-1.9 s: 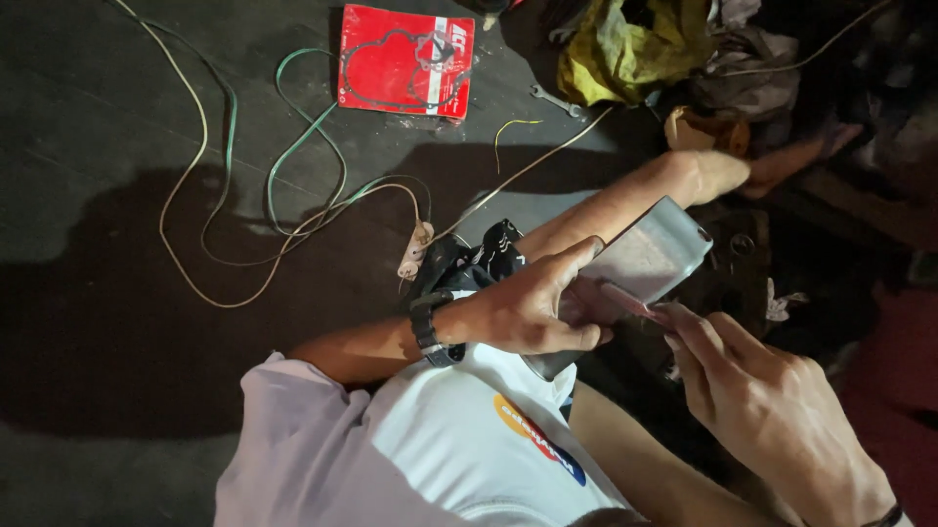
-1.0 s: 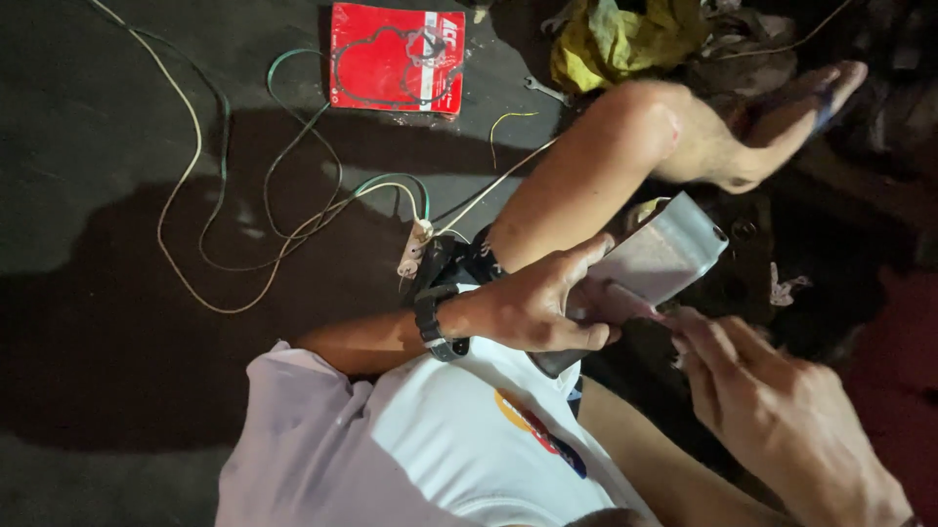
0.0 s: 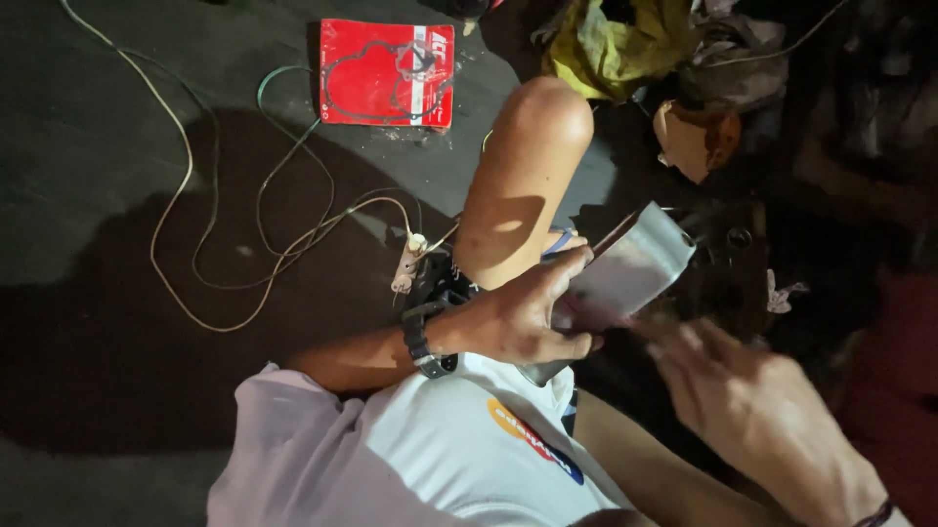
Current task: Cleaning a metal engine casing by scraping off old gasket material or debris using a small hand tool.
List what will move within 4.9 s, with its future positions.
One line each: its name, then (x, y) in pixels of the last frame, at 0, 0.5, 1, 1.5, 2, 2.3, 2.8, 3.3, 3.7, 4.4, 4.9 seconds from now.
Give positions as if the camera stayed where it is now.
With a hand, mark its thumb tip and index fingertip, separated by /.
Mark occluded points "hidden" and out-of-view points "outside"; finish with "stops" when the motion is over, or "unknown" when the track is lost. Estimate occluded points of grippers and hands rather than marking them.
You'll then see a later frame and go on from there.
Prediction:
silver metal engine casing: (613, 284) (607, 282) (607, 288) (611, 282) (591, 240) (583, 244) (589, 252) (592, 241) (593, 245) (603, 258) (604, 261)
pink toothbrush: (630, 322) (659, 303) (662, 308) (636, 317) (627, 292) (615, 297) (643, 282) (639, 280) (663, 271) (630, 302) (647, 293)
left hand: (589, 343)/(604, 270) (584, 346)/(590, 253) (581, 348)/(596, 281) (582, 345)/(599, 269) (577, 321)/(578, 234) (576, 323)/(571, 246) (577, 323)/(569, 238) (579, 317)/(578, 230) (576, 323)/(575, 252) (584, 340)/(591, 268) (586, 337)/(607, 239)
right hand: (671, 355)/(644, 305) (708, 355)/(695, 330) (703, 343)/(694, 316) (678, 352)/(661, 310) (662, 323)/(645, 293) (646, 324)/(637, 295) (684, 319)/(651, 280) (681, 309)/(657, 281) (699, 300)/(681, 270) (672, 335)/(652, 303) (697, 331)/(672, 299)

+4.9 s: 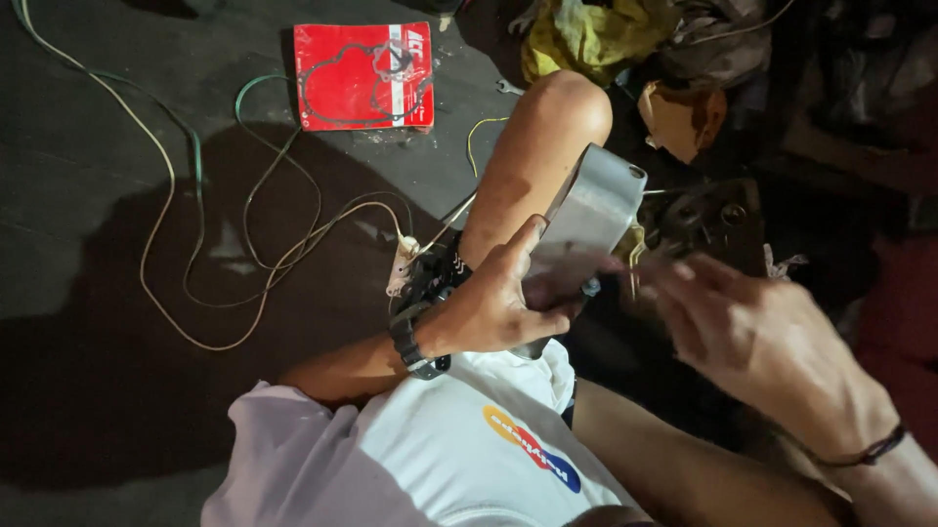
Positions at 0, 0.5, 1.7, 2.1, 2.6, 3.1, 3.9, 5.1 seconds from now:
pink toothbrush: (624, 268) (604, 298) (600, 303) (602, 295) (628, 262) (608, 279) (639, 250) (637, 252)
left hand: (566, 317)/(580, 217) (563, 327)/(555, 255) (561, 325)/(557, 253) (564, 325)/(548, 262) (553, 320)/(552, 246) (560, 319)/(555, 219) (552, 317)/(555, 247) (556, 316)/(561, 240)
right hand: (676, 302)/(649, 272) (637, 326)/(618, 295) (639, 329)/(617, 299) (646, 321)/(621, 294) (681, 304)/(658, 267) (665, 317)/(638, 284) (688, 290)/(649, 250) (687, 290)/(656, 260)

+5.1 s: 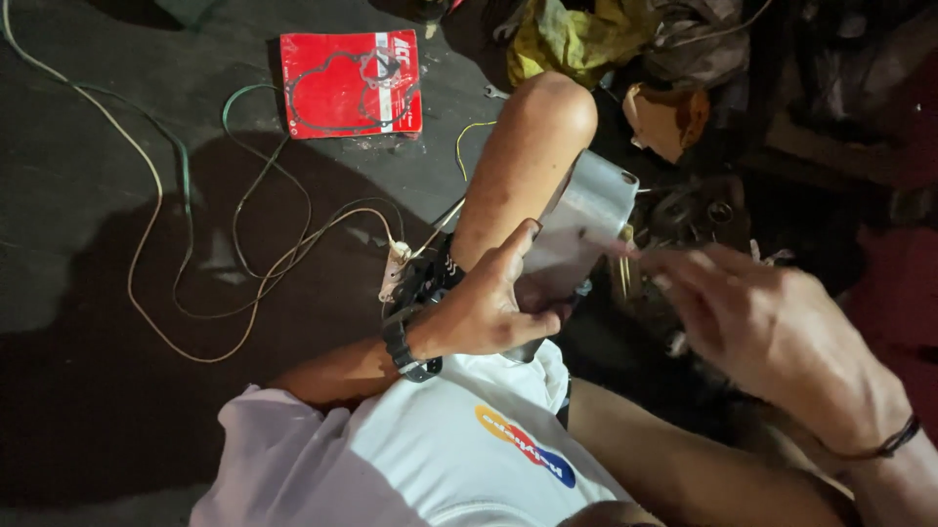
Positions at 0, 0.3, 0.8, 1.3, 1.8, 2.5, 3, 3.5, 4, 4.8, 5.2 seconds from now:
pink toothbrush: (633, 253) (625, 263) (612, 296) (654, 254) (612, 303) (619, 280) (618, 290) (627, 264) (613, 282) (600, 296) (611, 277)
left hand: (553, 318)/(557, 242) (553, 315)/(560, 240) (556, 329)/(554, 256) (562, 321)/(560, 245) (567, 333)/(558, 266) (556, 323)/(556, 253) (556, 313)/(551, 234) (549, 312)/(534, 225) (551, 311)/(536, 218) (553, 315)/(547, 243) (548, 317)/(550, 232)
right hand: (683, 290)/(652, 261) (674, 305)/(670, 285) (651, 324)/(629, 298) (701, 287)/(680, 259) (650, 332)/(628, 305) (674, 315)/(645, 293) (650, 315)/(634, 293) (669, 295)/(646, 269) (648, 309)/(630, 283) (633, 325)/(618, 297) (655, 308)/(631, 280)

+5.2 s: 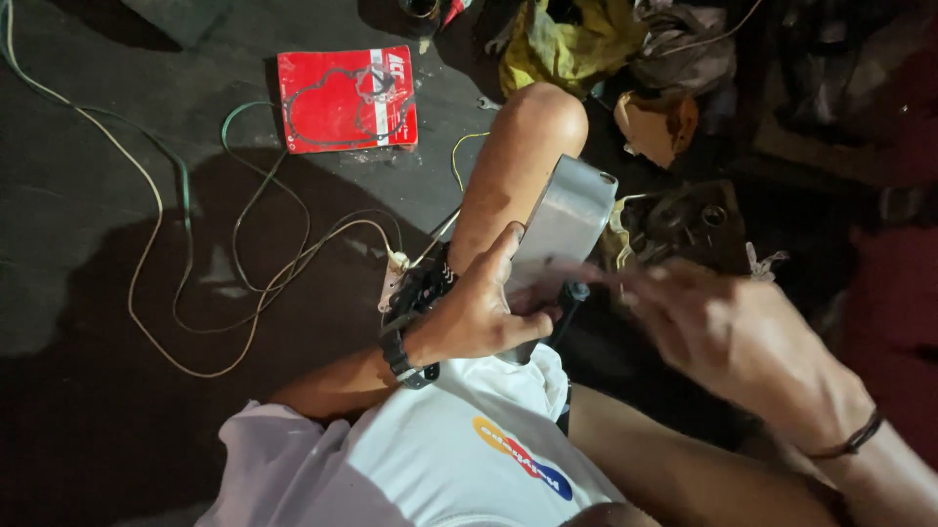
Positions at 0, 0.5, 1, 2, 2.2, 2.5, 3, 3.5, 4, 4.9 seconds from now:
silver metal engine casing: (555, 246) (557, 252) (558, 255) (543, 258) (533, 244) (526, 223) (554, 231) (545, 222) (543, 222) (549, 205)
pink toothbrush: (604, 278) (613, 283) (638, 259) (665, 224) (820, 105) (785, 133) (702, 196) (609, 269) (594, 238) (595, 253)
left hand: (543, 320)/(543, 235) (546, 322)/(544, 239) (548, 328)/(536, 241) (541, 323)/(539, 255) (530, 314)/(515, 232) (528, 306)/(514, 231) (557, 299)/(542, 224) (543, 284)/(532, 213) (544, 284)/(532, 208) (545, 276)/(530, 199)
right hand: (648, 308)/(624, 281) (660, 309)/(635, 281) (690, 287)/(659, 260) (698, 249)/(691, 246) (821, 128)/(815, 94) unknown

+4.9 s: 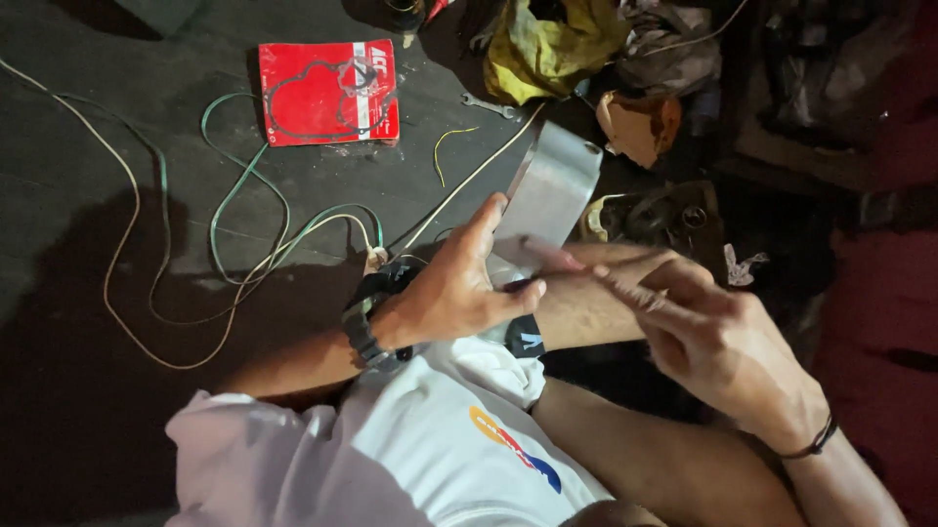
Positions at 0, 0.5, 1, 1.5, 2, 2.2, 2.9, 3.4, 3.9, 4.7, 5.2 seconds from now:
silver metal engine casing: (538, 220) (548, 236) (543, 240) (545, 240) (542, 239) (539, 240) (555, 227) (571, 227) (578, 232) (592, 240) (601, 235)
pink toothbrush: (583, 268) (595, 269) (570, 294) (590, 275) (615, 258) (593, 273) (603, 285) (636, 258) (658, 265) (645, 286) (656, 280)
left hand: (534, 290)/(518, 214) (543, 300)/(525, 213) (541, 308)/(533, 224) (544, 304)/(541, 230) (542, 304)/(538, 233) (540, 306)/(528, 229) (551, 300)/(547, 227) (561, 303)/(562, 217) (568, 314)/(573, 225) (575, 321)/(569, 239) (582, 316)/(586, 237)
right hand: (652, 314)/(597, 268) (665, 325)/(617, 285) (649, 335)/(622, 322) (658, 321)/(631, 302) (672, 329)/(632, 295) (666, 327)/(642, 304) (674, 334)/(633, 292) (703, 328)/(660, 277) (719, 334)/(671, 283) (698, 352)/(654, 306) (717, 337)/(669, 292)

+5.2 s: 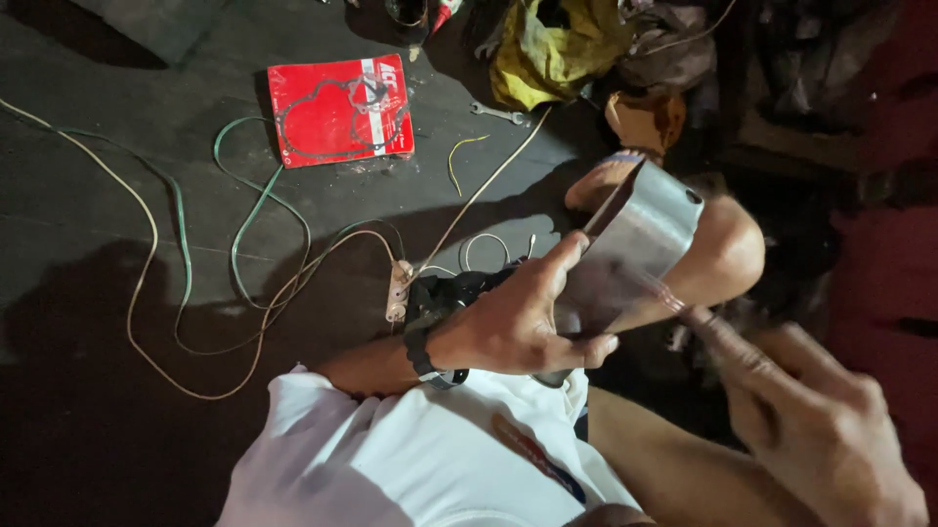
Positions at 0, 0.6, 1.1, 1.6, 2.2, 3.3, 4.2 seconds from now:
silver metal engine casing: (621, 262) (620, 258) (612, 252) (623, 255) (621, 241) (606, 246) (584, 248)
pink toothbrush: (679, 305) (667, 305) (641, 314) (632, 319) (655, 323) (642, 298) (607, 295)
left hand: (603, 346)/(605, 264) (597, 342)/(596, 270) (593, 335)/(590, 257) (601, 340)/(596, 260) (594, 345)/(582, 241) (578, 337)/(583, 257) (567, 326)/(559, 234)
right hand: (744, 364)/(693, 318) (718, 376)/(673, 320) (708, 376)/(658, 319) (708, 379)/(652, 325) (733, 380)/(677, 328) (713, 372)/(660, 309) (659, 354)/(636, 324)

